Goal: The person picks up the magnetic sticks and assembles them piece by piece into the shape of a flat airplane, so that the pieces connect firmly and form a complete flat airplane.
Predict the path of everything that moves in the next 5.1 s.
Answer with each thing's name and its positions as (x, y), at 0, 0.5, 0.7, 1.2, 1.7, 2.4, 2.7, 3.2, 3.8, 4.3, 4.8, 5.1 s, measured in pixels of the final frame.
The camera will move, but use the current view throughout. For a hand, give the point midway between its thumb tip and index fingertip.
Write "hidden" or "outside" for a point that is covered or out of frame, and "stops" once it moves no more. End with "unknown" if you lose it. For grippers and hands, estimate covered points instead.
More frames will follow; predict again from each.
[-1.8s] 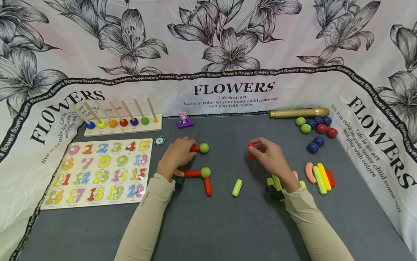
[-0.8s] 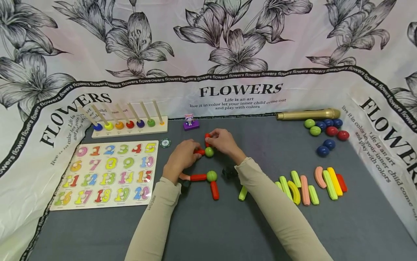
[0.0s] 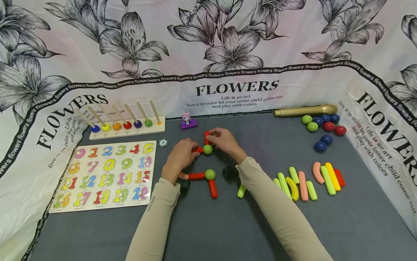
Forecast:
green magnetic ball: (312, 126) (312, 126) (312, 126) (312, 126) (312, 126) (312, 126) (312, 126) (312, 127) (311, 127) (275, 125) (219, 126) (208, 128)
left hand: (203, 151) (203, 152) (203, 151) (204, 150) (201, 150) (207, 143) (210, 139) stops
right hand: (211, 135) (217, 137) (229, 138) (303, 149) (345, 173) (341, 170) (330, 151) (315, 125) (313, 127) (277, 124) (224, 124) (211, 125)

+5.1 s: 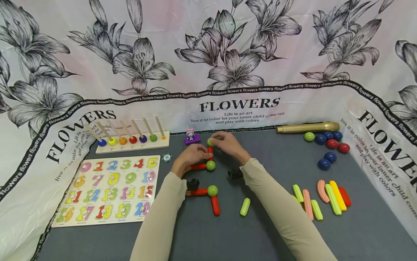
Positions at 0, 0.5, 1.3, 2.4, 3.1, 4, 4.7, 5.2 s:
curved yellow magnetic stick: (298, 203) (298, 203) hidden (295, 202) (228, 137) (217, 136) (221, 138) (222, 135)
left hand: (214, 153) (214, 154) (213, 152) (213, 151) (213, 149) (209, 155) (201, 165) (186, 174)
right hand: (214, 139) (214, 141) (249, 157) (298, 205) (235, 138) (221, 135) (225, 138) (225, 136)

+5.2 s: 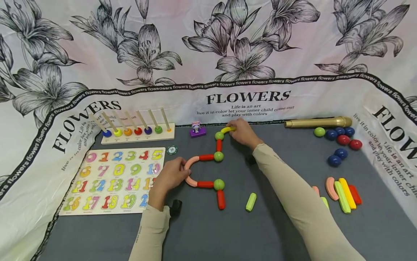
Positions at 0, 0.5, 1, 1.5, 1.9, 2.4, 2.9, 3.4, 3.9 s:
left hand: (192, 168) (192, 166) (192, 166) (192, 165) (191, 163) (222, 184) (225, 187) (220, 148) (231, 130)
right hand: (232, 130) (233, 129) (232, 128) (243, 125) (270, 137) (318, 162) (335, 160) (323, 135) (314, 132)

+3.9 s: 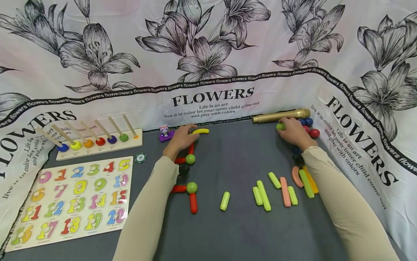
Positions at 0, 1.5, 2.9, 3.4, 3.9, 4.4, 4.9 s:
green magnetic ball: (280, 127) (213, 132) stops
long light-green magnetic stick: (264, 196) (264, 196) (264, 196) (265, 194) (238, 161) (218, 148) (215, 146)
right hand: (280, 126) (215, 132) (268, 184) (270, 193) (242, 159) (221, 149) (218, 146)

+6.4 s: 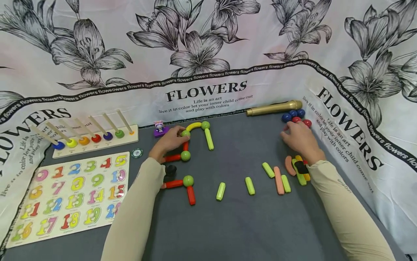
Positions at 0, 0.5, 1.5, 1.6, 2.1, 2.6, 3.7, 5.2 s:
dark blue magnetic ball: (288, 141) (284, 141) (216, 153) (214, 152) (213, 153) stops
short light-green magnetic stick: (221, 191) (221, 191) (221, 191) (221, 191) (221, 191) (220, 191) (197, 153) (198, 153)
left hand: (191, 133) (191, 133) (213, 138) (214, 137) (198, 135) (193, 153) (192, 154) (193, 183)
right hand: (284, 133) (285, 140) (218, 153) (217, 153) (218, 151) (222, 189) (202, 153) (274, 137)

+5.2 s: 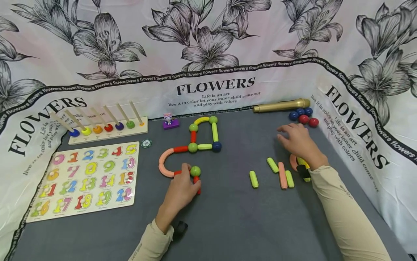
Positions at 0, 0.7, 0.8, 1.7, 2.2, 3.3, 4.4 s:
dark blue magnetic ball: hidden (301, 132) (300, 133) (241, 160) (201, 195) (197, 199) (197, 199)
right hand: (280, 134) (301, 131) (299, 133) (243, 160) (202, 195) (247, 177) (294, 162)

